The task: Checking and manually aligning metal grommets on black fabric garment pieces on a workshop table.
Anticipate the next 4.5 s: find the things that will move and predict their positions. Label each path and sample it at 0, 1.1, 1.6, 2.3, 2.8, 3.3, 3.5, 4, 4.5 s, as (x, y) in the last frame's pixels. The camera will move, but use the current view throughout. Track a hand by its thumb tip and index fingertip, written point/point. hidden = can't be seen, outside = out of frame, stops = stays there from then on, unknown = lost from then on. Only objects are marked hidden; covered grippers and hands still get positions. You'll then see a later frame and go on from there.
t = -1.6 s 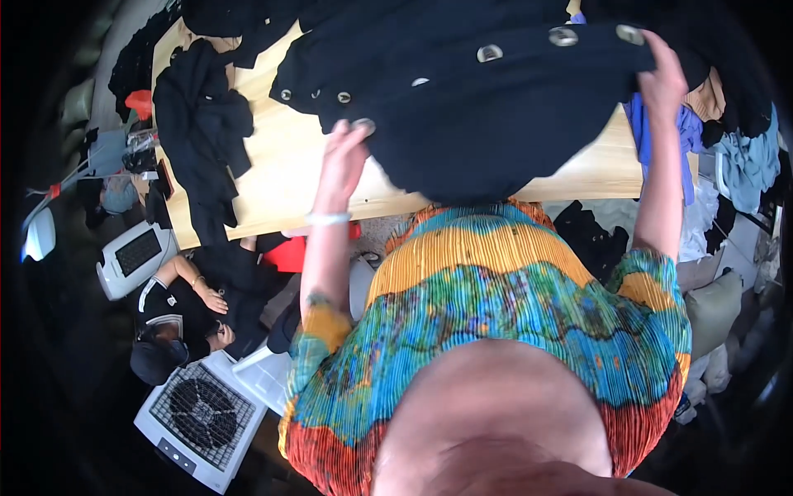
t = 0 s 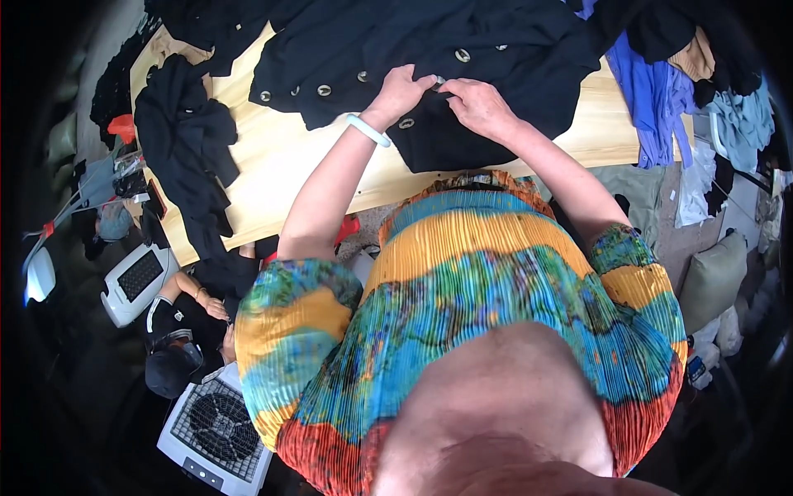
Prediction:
black buttoned cardigan: (477, 81) (474, 71) (477, 78) (482, 70) (484, 71) (483, 70) (485, 70) (481, 64) (495, 66)
left hand: (434, 75)/(416, 70) (434, 102)/(431, 95) (438, 108)/(434, 105) (465, 70)/(450, 54) (471, 70)/(462, 69) (470, 84)/(463, 76) (465, 80)/(461, 76) (467, 87)/(461, 84) (495, 73)/(483, 56)
right hand: (452, 97)/(444, 87) (459, 104)/(457, 99) (453, 107)/(453, 101) (487, 91)/(483, 85) (484, 83)/(489, 75) (489, 85)/(491, 82) (492, 87)/(491, 83) (497, 89)/(502, 83) (517, 96)/(516, 90)

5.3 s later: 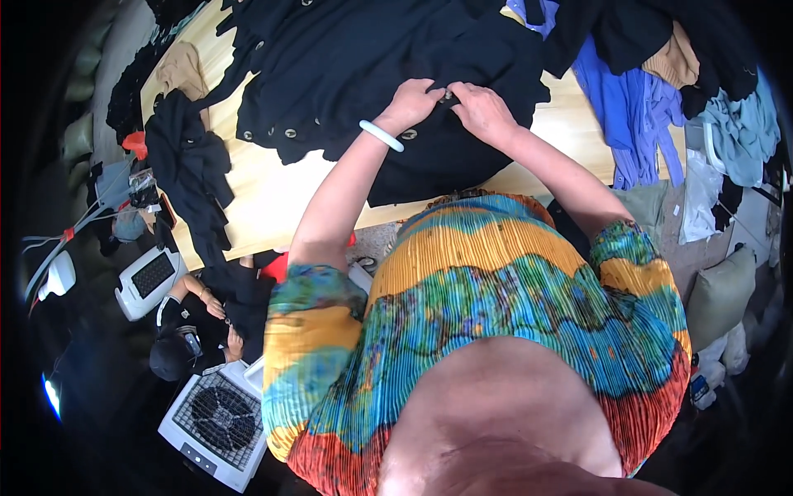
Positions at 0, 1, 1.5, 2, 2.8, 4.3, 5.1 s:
black buttoned cardigan: (440, 89) (436, 96) (434, 97) (428, 103) (431, 99) stops
left hand: (444, 92)/(434, 88) (440, 108)/(439, 100) (440, 127)/(442, 122) (404, 141)/(400, 129) (426, 103)/(405, 107) (439, 110)/(424, 107) (426, 111)/(426, 107)
right hand: (459, 103)/(458, 91) (467, 104)/(466, 101) (451, 114)/(457, 117) (436, 90)/(439, 68) (448, 117)/(447, 115) (443, 110)/(450, 100) (454, 109)/(450, 106)

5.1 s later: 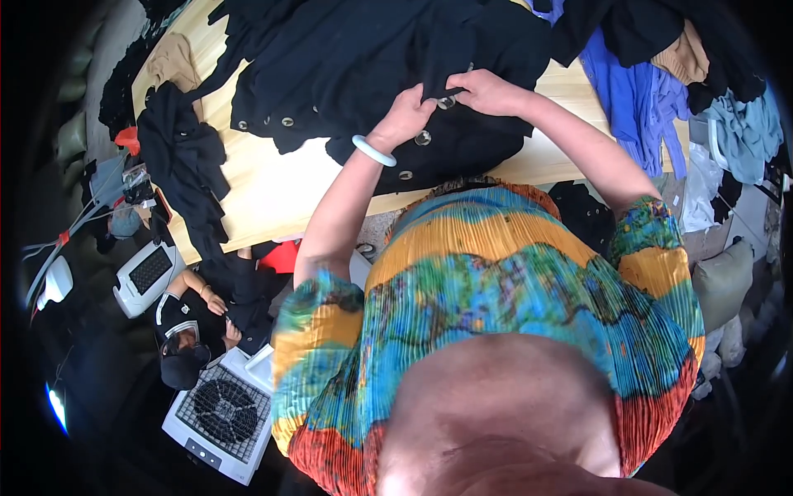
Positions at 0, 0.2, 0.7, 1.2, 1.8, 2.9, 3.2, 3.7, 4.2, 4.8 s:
left hand: (429, 99)/(428, 95) (440, 109)/(438, 108) (434, 98)/(437, 102) (474, 93)/(459, 78) (471, 102)/(469, 92) (466, 71)/(469, 73) (469, 81)/(466, 78) (466, 100)/(460, 86) (455, 105)/(450, 99) (466, 119)/(469, 115)
right hand: (458, 98)/(454, 94) (457, 108)/(457, 106) (452, 101)/(461, 101) (481, 115)/(476, 104) (495, 111)/(488, 104) (490, 89)/(483, 76) (491, 92)/(481, 72) (485, 97)/(483, 92) (481, 105)/(476, 99) (478, 119)/(482, 124)

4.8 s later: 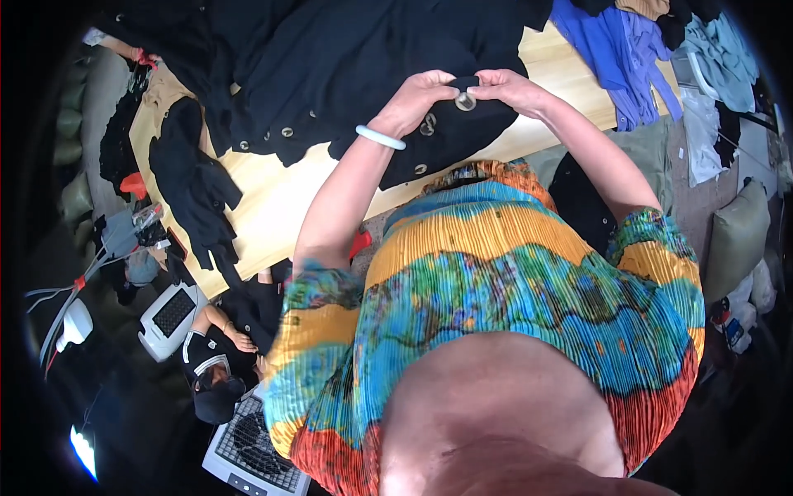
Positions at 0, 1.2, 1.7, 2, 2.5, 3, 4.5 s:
black buttoned cardigan: (421, 74) (408, 43) (526, 103) (638, 225) (573, 176) stops
black buttoned cardigan: (279, 105) (279, 105) (279, 105) (279, 105) (279, 105) (295, 91) (294, 119)
left hand: (457, 93)/(459, 89) (405, 180)/(404, 170) (523, 244)/(531, 241) (494, 139)/(496, 140) (416, 118)/(417, 120) (280, 148)/(284, 142) (268, 149)/(280, 143)
right hand: (469, 91)/(473, 96) (393, 202)/(421, 148) (600, 252)/(602, 238) (697, 343)/(697, 339) (704, 261)/(712, 264) (542, 134)/(540, 121) (416, 101)/(387, 77)

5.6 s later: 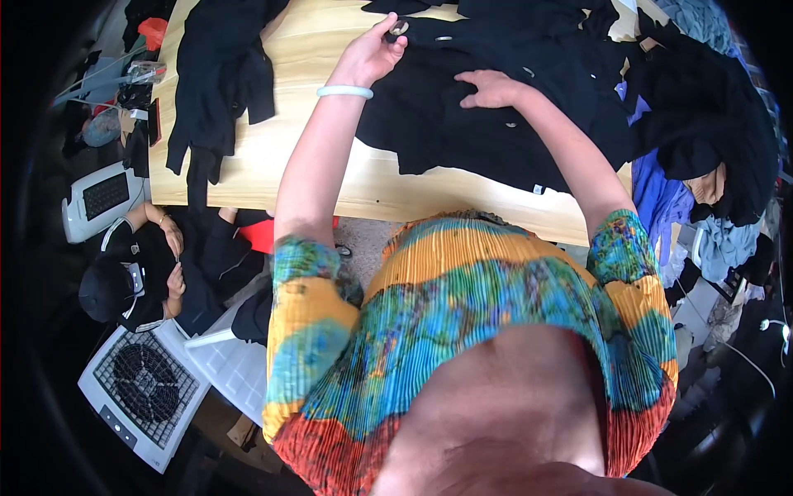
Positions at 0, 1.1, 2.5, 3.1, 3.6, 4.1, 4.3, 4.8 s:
black buttoned cardigan: (477, 99) (481, 106) (480, 102) (477, 104) (481, 101) (510, 105) (523, 111) (524, 104)
left hand: (397, 14)/(397, 22) (466, 102)/(464, 105) (466, 131)/(460, 119) (451, 131)/(443, 126) (443, 135)/(436, 130) (377, 42)/(390, 35) (366, 53)/(383, 43) (362, 110)/(372, 98)
right hand: (465, 100)/(458, 73) (478, 122)/(478, 110) (464, 122)/(466, 117) (470, 123)/(470, 122) (453, 122)/(451, 118) (487, 147)/(500, 135) (551, 184)/(559, 171) (588, 142)/(591, 144)

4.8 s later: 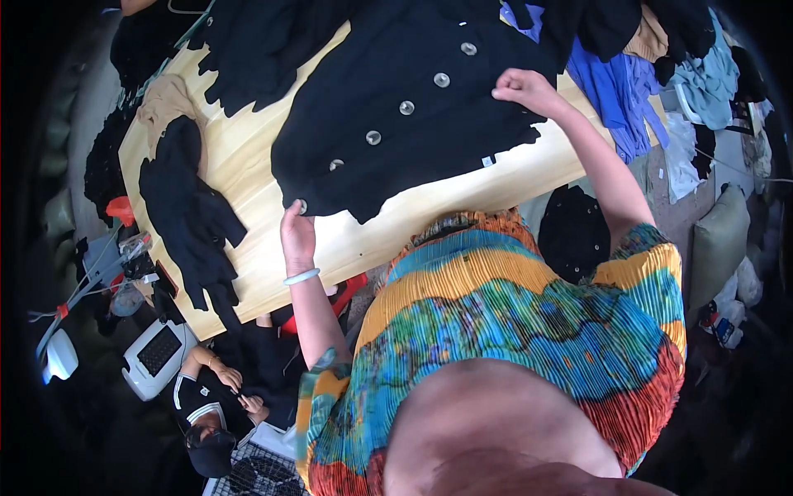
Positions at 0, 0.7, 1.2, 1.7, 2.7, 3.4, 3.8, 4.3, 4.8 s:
black buttoned cardigan: (396, 112) (373, 126) (398, 112) (400, 119) (392, 124) stops
left hand: (294, 202)/(298, 185) (254, 232)/(257, 217) (336, 196)/(335, 195) (370, 175)/(360, 185) (396, 139)/(391, 138) (407, 150)/(401, 133) (398, 143)/(400, 130) (395, 143)/(399, 132) (403, 145)/(402, 129)
right hand: (496, 90)/(502, 88) (535, 44)/(533, 33) (600, 17)/(596, 3) (419, 151)/(415, 140) (420, 149)/(414, 145) (414, 146)/(418, 140) (420, 144)/(415, 141) (416, 145)/(412, 140) (457, 139)/(459, 135)

